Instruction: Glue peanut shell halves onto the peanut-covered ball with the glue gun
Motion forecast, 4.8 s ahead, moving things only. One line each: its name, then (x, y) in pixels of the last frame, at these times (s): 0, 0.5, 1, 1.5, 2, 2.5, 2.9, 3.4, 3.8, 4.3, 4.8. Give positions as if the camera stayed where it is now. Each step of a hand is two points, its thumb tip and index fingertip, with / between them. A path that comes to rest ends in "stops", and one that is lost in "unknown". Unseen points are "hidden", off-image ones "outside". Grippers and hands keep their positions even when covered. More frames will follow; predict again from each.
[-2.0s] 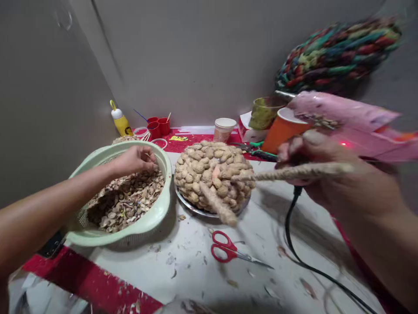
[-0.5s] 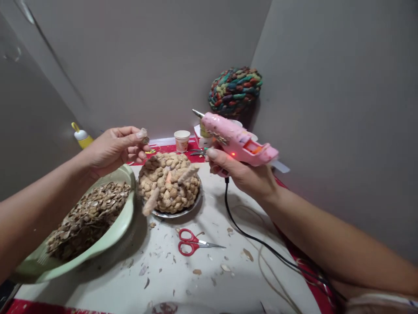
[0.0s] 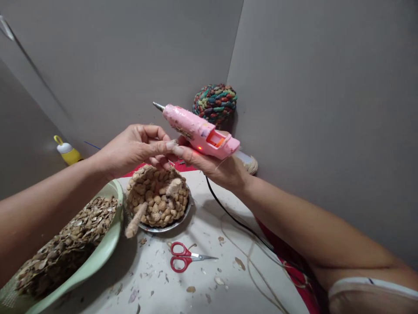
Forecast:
pink hot glue gun: (197, 133) (190, 140) (189, 146) (183, 152) (198, 163) (191, 175) stops
peanut shell half: (172, 147) (166, 151) (168, 154) (164, 152) (139, 155) (144, 156) (143, 157) (144, 156) (141, 155) (139, 155) (138, 152)
left hand: (180, 147)/(169, 150) (170, 153)/(165, 156) (168, 161)/(167, 153) (170, 156)/(160, 151) (136, 156)/(127, 147) (143, 157)/(131, 147) (143, 159)/(132, 148) (143, 157)/(131, 149) (142, 156)/(130, 145) (141, 156)/(128, 144) (140, 154)/(126, 141)
right hand: (170, 150)/(184, 156) (169, 152)/(177, 157) (168, 161)/(180, 162) (171, 159)/(180, 161) (179, 177)/(181, 170) (180, 190)/(187, 179) (177, 187)/(188, 180) (180, 183)/(190, 179) (180, 184)/(189, 179) (179, 185)/(189, 180) (179, 187)/(181, 178)

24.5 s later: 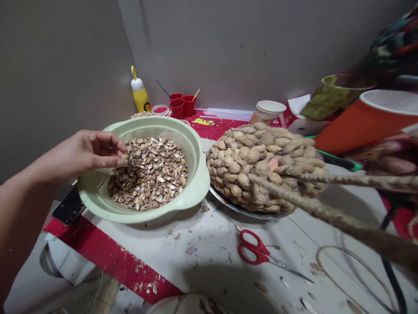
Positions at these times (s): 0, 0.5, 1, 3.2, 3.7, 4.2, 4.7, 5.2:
peanut shell half: (125, 158) (143, 160) hidden hidden hidden hidden hidden hidden
left hand: (127, 163)/(125, 156) (142, 173)/(136, 150) unknown

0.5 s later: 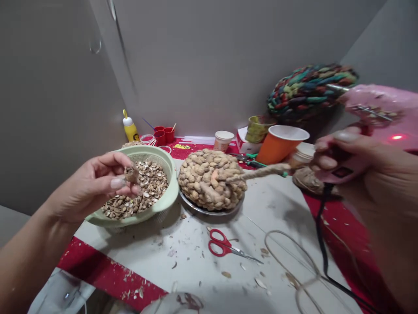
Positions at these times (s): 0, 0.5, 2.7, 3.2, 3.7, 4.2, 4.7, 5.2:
pink hot glue gun: (389, 118) hidden hidden hidden (299, 159) hidden hidden hidden
peanut shell half: (132, 175) (295, 294) (307, 261) (282, 293) outside (305, 291) (320, 292) hidden
peanut shell fragment: hidden hidden (368, 243) hidden (276, 183) (394, 219) hidden hidden
left hand: (131, 181)/(128, 170) (269, 307)/(288, 281) unknown

